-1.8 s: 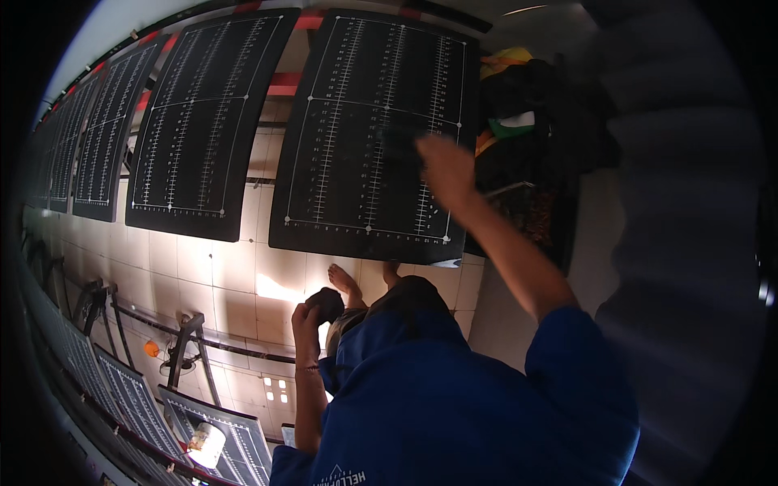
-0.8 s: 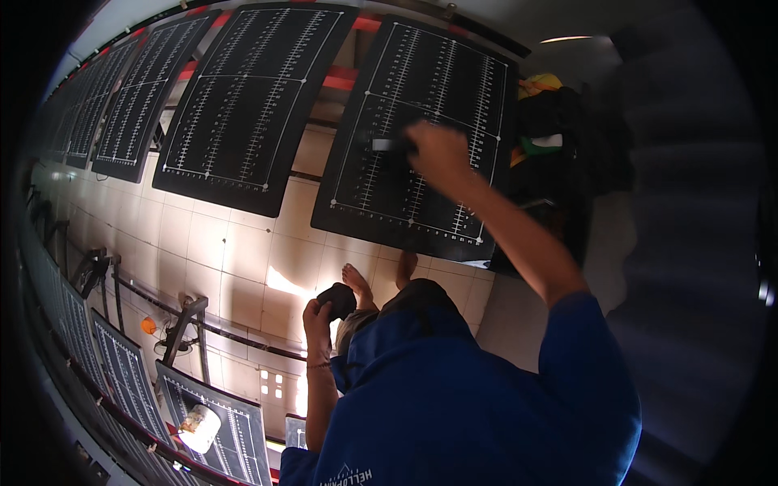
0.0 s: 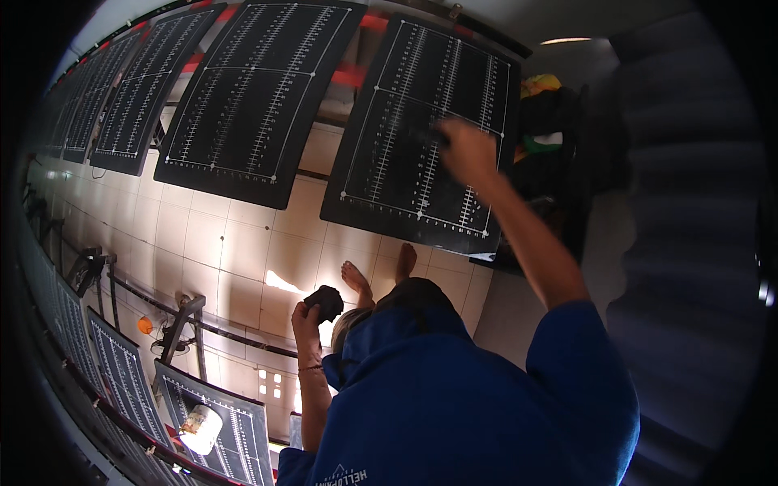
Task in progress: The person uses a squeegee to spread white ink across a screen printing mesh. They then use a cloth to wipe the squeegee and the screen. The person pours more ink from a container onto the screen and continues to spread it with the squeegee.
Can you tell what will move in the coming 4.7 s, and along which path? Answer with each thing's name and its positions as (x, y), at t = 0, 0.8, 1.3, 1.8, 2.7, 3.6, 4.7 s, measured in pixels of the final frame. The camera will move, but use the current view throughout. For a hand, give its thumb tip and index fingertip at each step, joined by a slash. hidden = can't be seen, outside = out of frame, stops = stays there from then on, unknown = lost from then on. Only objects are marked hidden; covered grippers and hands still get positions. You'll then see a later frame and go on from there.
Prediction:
black squeegee with green blade: (432, 136) (491, 251) (500, 145) (489, 187) (491, 157) (378, 195) (493, 151)
crumpled dark gray cloth: (323, 304) (415, 269) (445, 281) (438, 300) (428, 309) (406, 334) (393, 296)
left hand: (319, 305)/(319, 301) (407, 265)/(406, 267) (440, 281)/(438, 279) (431, 303)/(431, 297) (422, 312)/(420, 307) (402, 338)/(400, 331) (386, 298)/(385, 297)
right hand: (447, 153)/(436, 133) (506, 259)/(510, 241) (510, 145)/(503, 132) (500, 196)/(492, 181) (496, 181)/(497, 166) (402, 189)/(381, 186) (518, 165)/(508, 154)

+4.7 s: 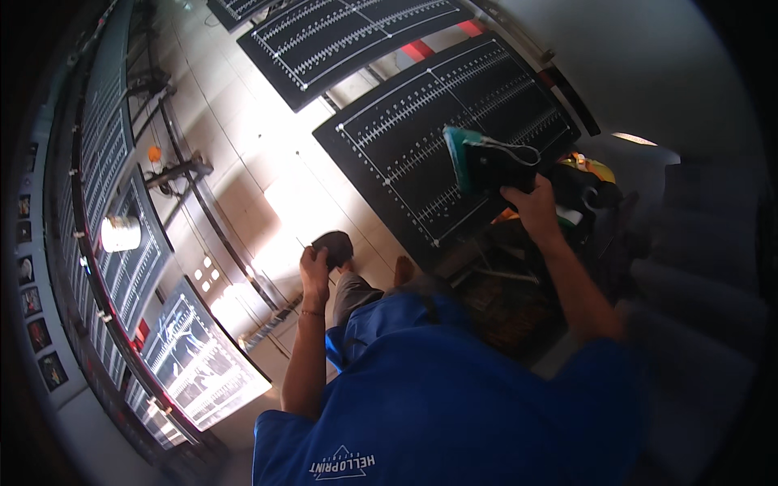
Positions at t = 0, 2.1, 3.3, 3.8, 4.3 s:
black squeegee with green blade: (489, 165) (586, 170) (503, 298) (485, 337) (481, 345)
crumpled dark gray cloth: (332, 249) (423, 60) (561, 95) (584, 141) (535, 194)
left hand: (324, 245)/(325, 246) (422, 57)/(425, 56) (560, 93)/(561, 93) (583, 138)/(586, 139) (531, 185)/(535, 190)
right hand: (505, 192)/(502, 178) (581, 173)/(591, 178) (492, 306)/(506, 307) (475, 340)/(486, 344) (469, 349)/(480, 351)

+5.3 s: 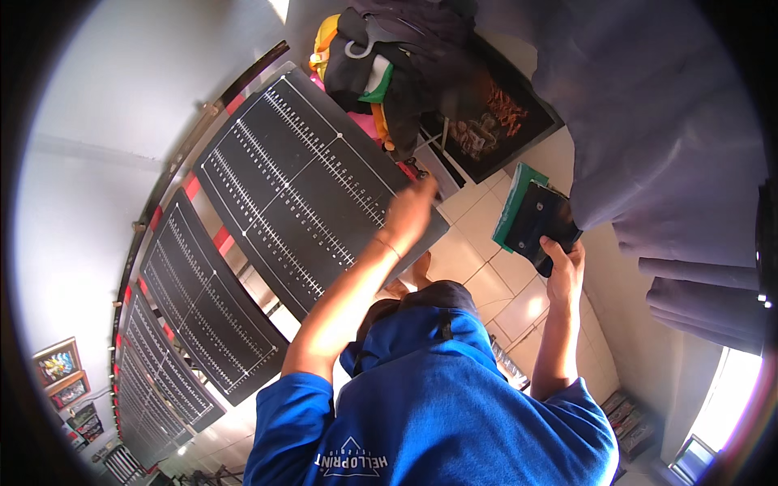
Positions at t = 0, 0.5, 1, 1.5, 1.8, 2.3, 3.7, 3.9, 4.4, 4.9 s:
black squeegee with green blade: (536, 220) (386, 159) (385, 219) (344, 175) (335, 198) (445, 229) (499, 428) (508, 435) (552, 454) (546, 450)
crumpled dark gray cloth: (428, 186) (333, 291) (348, 383) (402, 383) (425, 379) (415, 373) (585, 347) (576, 324) (551, 309) (538, 299)
left hand: (426, 194)/(431, 189) (329, 303)/(326, 290) (351, 392)/(350, 393) (402, 390)/(405, 391) (424, 386)/(428, 388) (417, 379)/(417, 380) (590, 341)/(591, 341) (580, 321)/(580, 318) (552, 306)/(553, 305) (541, 295)/(541, 293)
right hand: (546, 239)/(548, 222) (416, 174)/(407, 150) (405, 221)/(392, 219) (357, 187)/(338, 180) (354, 192)/(336, 190) (459, 232)/(436, 223) (490, 428)/(497, 431) (503, 433)/(509, 435) (547, 458)/(548, 455) (538, 452)/(547, 452)

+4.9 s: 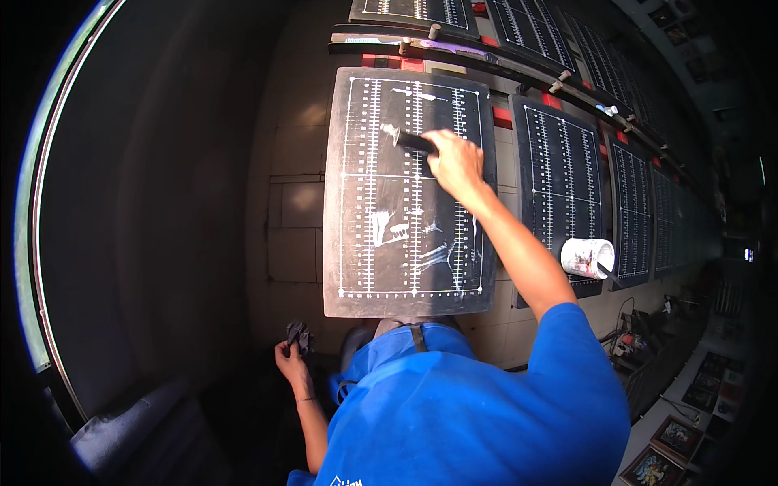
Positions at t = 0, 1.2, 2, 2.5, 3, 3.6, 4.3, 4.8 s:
black squeegee with green blade: (425, 143) (378, 241) (415, 259) (404, 192) (437, 299) (452, 170) (449, 111) (368, 154)
crumpled dark gray cloth: (298, 337) (308, 345) (314, 348) (311, 350) (317, 337) (303, 335) (306, 348) (321, 351)
left hand: (294, 341)/(292, 341) (304, 349)/(301, 348) (311, 350)/(308, 350) (308, 351)/(305, 351) (311, 339)/(309, 338) (299, 338)/(296, 338) (303, 352)/(300, 351) (317, 354)/(314, 354)
right hand: (436, 156)/(427, 137) (397, 249)/(381, 238) (434, 282)/(416, 259) (418, 208)/(404, 188) (450, 310)/(439, 288) (467, 189)/(456, 167) (459, 124)/(456, 109) (372, 165)/(379, 155)

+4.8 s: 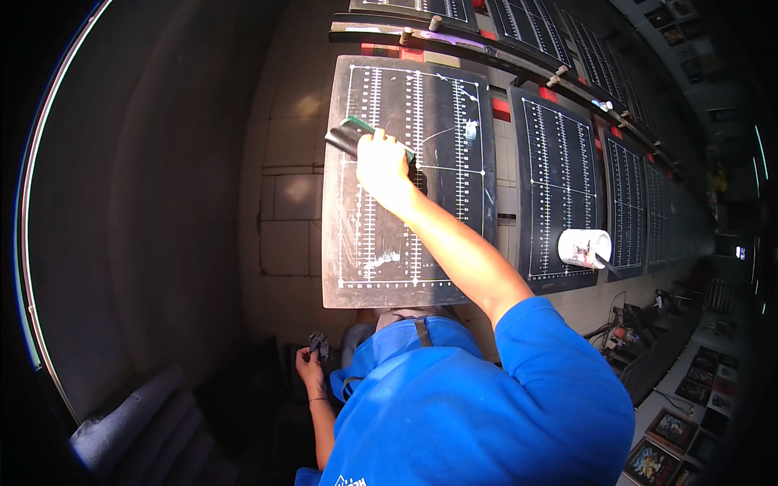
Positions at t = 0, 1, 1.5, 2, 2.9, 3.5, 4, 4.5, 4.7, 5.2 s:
black squeegee with green blade: (366, 143) (358, 145) (381, 292) (351, 280) (466, 220) (461, 307) (469, 198) (460, 205) (457, 187) (457, 100)
crumpled dark gray cloth: (319, 346) (295, 355) (314, 306) (353, 327) (391, 314) (335, 314) (331, 320) (337, 325) (337, 325) (334, 331)
left hand: (314, 350)/(312, 349) (291, 358)/(287, 355) (309, 312)/(307, 311) (347, 334)/(346, 333) (386, 319)/(384, 316) (330, 313)/(330, 314) (324, 318)/(323, 320) (332, 322)/(330, 324) (333, 319)/(331, 322) (329, 332)/(328, 333)
right hand: (370, 154)/(376, 145) (367, 149)/(363, 145) (404, 297)/(386, 288) (367, 272)/(351, 276) (491, 225)/(474, 215) (469, 321)/(465, 302) (476, 211)/(470, 194) (470, 210)/(461, 194) (467, 200)/(458, 183) (466, 112)/(456, 99)

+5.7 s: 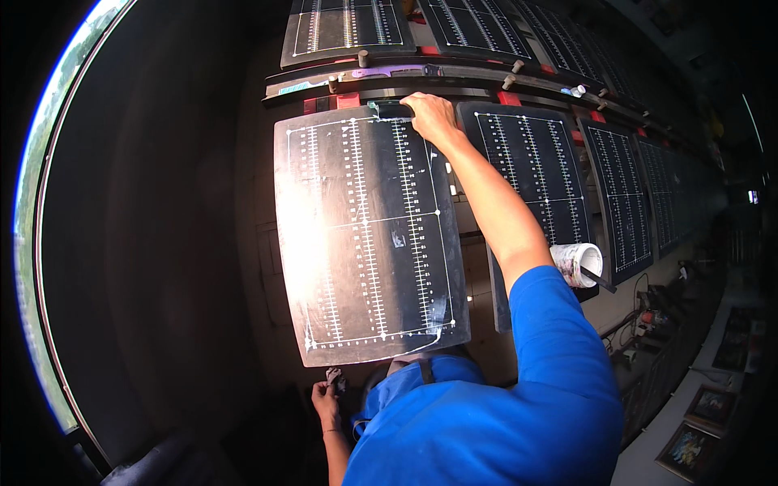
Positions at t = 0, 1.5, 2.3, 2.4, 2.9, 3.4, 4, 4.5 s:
black squeegee with green blade: (402, 109) (369, 329) (509, 200) (507, 223) (378, 108) (310, 253) (336, 362) (347, 360)
crumpled dark gray cloth: (336, 380) hidden (381, 363) (377, 362) (360, 372) (355, 368) (345, 377) (339, 362)
left hand: (332, 383)/(330, 385) (394, 353)/(400, 343) (370, 363)/(371, 360) (367, 359)/(368, 355) (355, 379)/(353, 376) (346, 369)/(345, 365) (333, 368)/(333, 365) (332, 365)/(333, 363)
right hand: (416, 113)/(403, 107) (376, 339)/(378, 325) (510, 220)/(515, 201) (509, 233)/(514, 214) (380, 118)/(384, 115) (323, 262)/(312, 250) (350, 372)/(334, 358) (366, 356)/(347, 355)

